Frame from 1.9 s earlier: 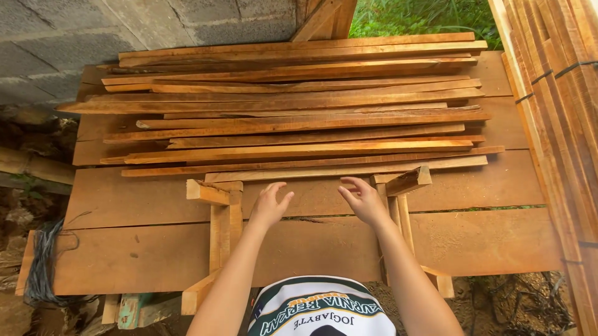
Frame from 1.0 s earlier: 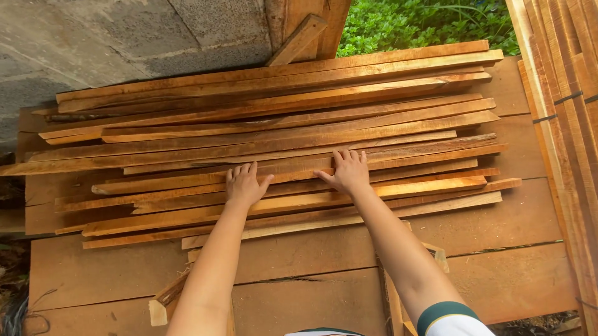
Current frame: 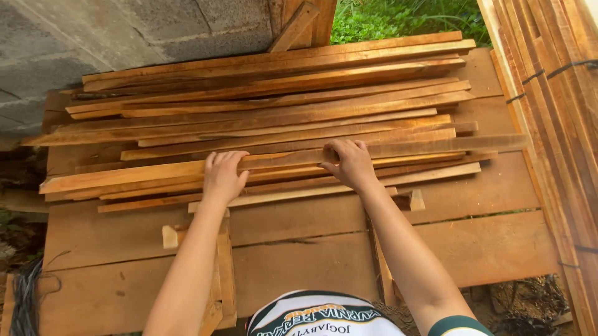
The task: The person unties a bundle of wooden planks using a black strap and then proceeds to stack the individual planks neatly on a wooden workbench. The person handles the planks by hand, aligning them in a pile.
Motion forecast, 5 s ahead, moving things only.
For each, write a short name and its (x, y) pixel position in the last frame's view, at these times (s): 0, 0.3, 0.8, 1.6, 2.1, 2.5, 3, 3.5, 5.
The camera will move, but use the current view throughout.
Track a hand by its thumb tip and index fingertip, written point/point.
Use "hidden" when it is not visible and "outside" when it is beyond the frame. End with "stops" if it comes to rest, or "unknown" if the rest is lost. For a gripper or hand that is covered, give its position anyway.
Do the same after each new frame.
orange-brown wooden plank with a chipped end: (285, 161) (295, 208) (290, 241) (291, 235) (296, 272) (301, 284) (300, 284) (300, 282) (302, 290)
long reddish wooden plank: (284, 157) (284, 157) (284, 157) (284, 157) (284, 157) (284, 157) (284, 157) (284, 157) (291, 182)
left hand: (246, 174)/(246, 154) (251, 221)/(244, 201) (254, 257)/(250, 238) (262, 245)/(259, 230) (271, 281)/(262, 269) (274, 293)/(264, 281) (276, 291)/(265, 280) (275, 291)/(264, 281) (262, 189)/(261, 176)
right hand: (324, 168)/(327, 148) (335, 215)/(335, 192) (333, 246)/(331, 226) (317, 240)/(317, 224) (319, 274)/(320, 261) (323, 289)/(324, 274) (322, 288)/(324, 274) (321, 287)/(325, 275) (324, 181)/(323, 167)

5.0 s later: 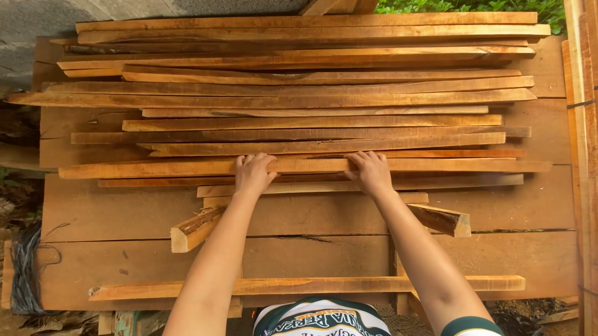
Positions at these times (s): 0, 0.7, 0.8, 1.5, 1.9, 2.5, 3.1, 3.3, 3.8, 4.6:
straight golden wooden plank: hidden (312, 169) (312, 169) (332, 257) (319, 287) (319, 239) (311, 243) (311, 261) (315, 285) (310, 281)
long reddish wooden plank: (306, 166) (307, 121) stops
left hand: (274, 175)/(274, 160) (282, 177)/(277, 162) (282, 176)/(277, 162) (283, 259)/(271, 230) (283, 288)/(278, 263) (281, 243)/(282, 227) (286, 249)/(280, 230) (290, 273)/(279, 247) (287, 295)/(280, 268) (288, 289)/(284, 265)
right hand: (346, 174)/(347, 158) (342, 175)/(343, 158) (343, 176)/(343, 159) (379, 255)/(385, 235) (373, 284)/(373, 263) (346, 246)/(346, 228) (339, 246)/(344, 232) (340, 259)/(344, 246) (343, 284)/(345, 270) (324, 291)/(336, 273)

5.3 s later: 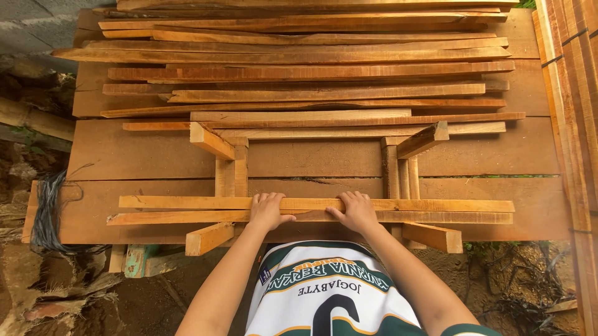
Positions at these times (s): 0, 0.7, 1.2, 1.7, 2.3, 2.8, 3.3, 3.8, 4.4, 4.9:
long wooden plank with a pointed end: (285, 58) (285, 58) (285, 58) (285, 58) (285, 58) (285, 58) (292, 73) (300, 73) (292, 81) (292, 81)
short pale plank with a dark crack: (318, 65) (318, 65) (318, 65) (318, 65) (318, 65) (318, 65) (318, 65) (318, 65) (317, 73) (321, 77)
left hand: (293, 218)/(283, 197) (295, 220)/(282, 202) (293, 224)/(279, 208) (302, 141)/(296, 141) (293, 85)/(280, 84) (283, 82)/(277, 77) (282, 85)/(275, 70) (285, 80)/(282, 81) (280, 86)/(273, 79) (282, 84)/(274, 73)
right hand: (330, 209)/(339, 200) (331, 225)/(338, 201) (321, 210)/(338, 206) (328, 128)/(334, 127) (338, 87)/(351, 79) (339, 70)/(348, 60) (341, 82)/(344, 68) (341, 84)/(344, 78) (333, 76)/(339, 67) (330, 83)/(339, 68)

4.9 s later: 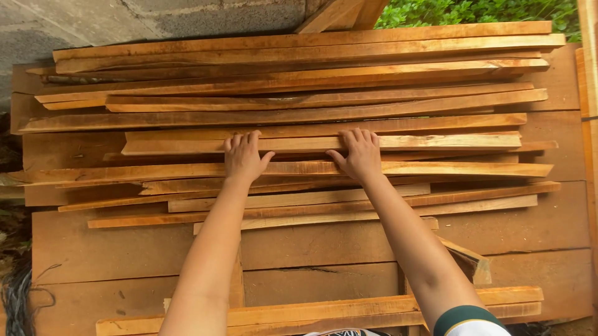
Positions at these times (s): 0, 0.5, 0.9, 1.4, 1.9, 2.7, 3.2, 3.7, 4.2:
short pale plank with a dark crack: (320, 144) (315, 216) (308, 330) (318, 269) (316, 272) (322, 301) (323, 296) (324, 299) (323, 303)
left hand: (269, 152)/(258, 136) (256, 234)/(241, 206) outside/(263, 319) (282, 277)/(280, 258) (289, 286)/(281, 261) (296, 318)/(293, 300) stops
right hand: (331, 153)/(342, 134) (352, 223)/(370, 204) (342, 335)/(354, 311) (332, 278)/(334, 260) (327, 278)/(331, 260) (322, 306)/(332, 288) (320, 299)/(329, 289) (307, 304)/(322, 286) (306, 313)/(323, 289)

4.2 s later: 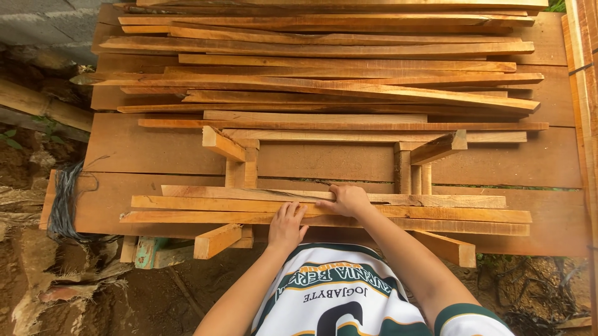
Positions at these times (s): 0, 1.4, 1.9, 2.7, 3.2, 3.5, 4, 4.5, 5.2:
long wooden plank with a pointed end: (312, 86) (312, 86) (305, 100) (337, 147) (313, 193) (315, 195) (315, 220) stops
left hand: (306, 228)/(305, 208) (312, 172)/(304, 174) (288, 105)/(288, 94) (299, 162)/(297, 144) (297, 201)/(300, 186) (302, 205)/(302, 189) (303, 229)/(302, 214) (299, 232)/(298, 219) (303, 230)/(303, 215)
right hand: (317, 203)/(333, 197) (327, 164)/(332, 166) (361, 114)/(365, 97) (380, 148)/(399, 139) (349, 202)/(359, 188) (346, 207)/(356, 193) (348, 229)/(356, 214) (349, 233)/(355, 218) (328, 208)/(334, 188)

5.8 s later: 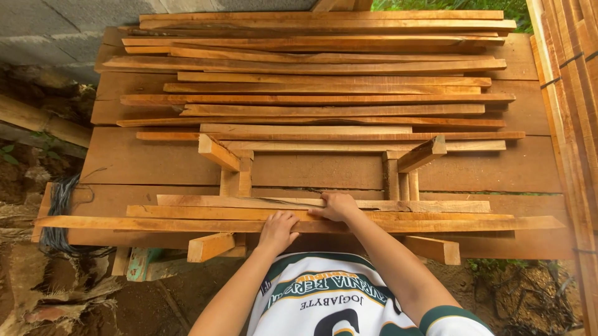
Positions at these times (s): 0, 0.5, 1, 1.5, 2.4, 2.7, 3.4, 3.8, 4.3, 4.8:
long wooden plank with a pointed end: (304, 226) (307, 226) (311, 226) (311, 226) (305, 221) (304, 218) (310, 226) (309, 211) (313, 202) (307, 189)
left hand: (297, 235)/(298, 221) (307, 236)/(309, 221) (305, 235)/(306, 220) (304, 236)/(304, 221) (300, 229)/(302, 212) (305, 227)/(303, 212) (300, 237)/(301, 220) (300, 214)/(298, 202) (292, 211)/(293, 195) (294, 198)/(295, 184)
right hand: (309, 212)/(323, 204) (313, 206)/(320, 199) (311, 206)/(324, 202) (309, 207)/(324, 203) (323, 230)/(322, 211) (327, 228)/(328, 215) (320, 239)/(318, 220) (320, 214)/(321, 205) (326, 211)/(324, 196) (327, 197)/(326, 185)

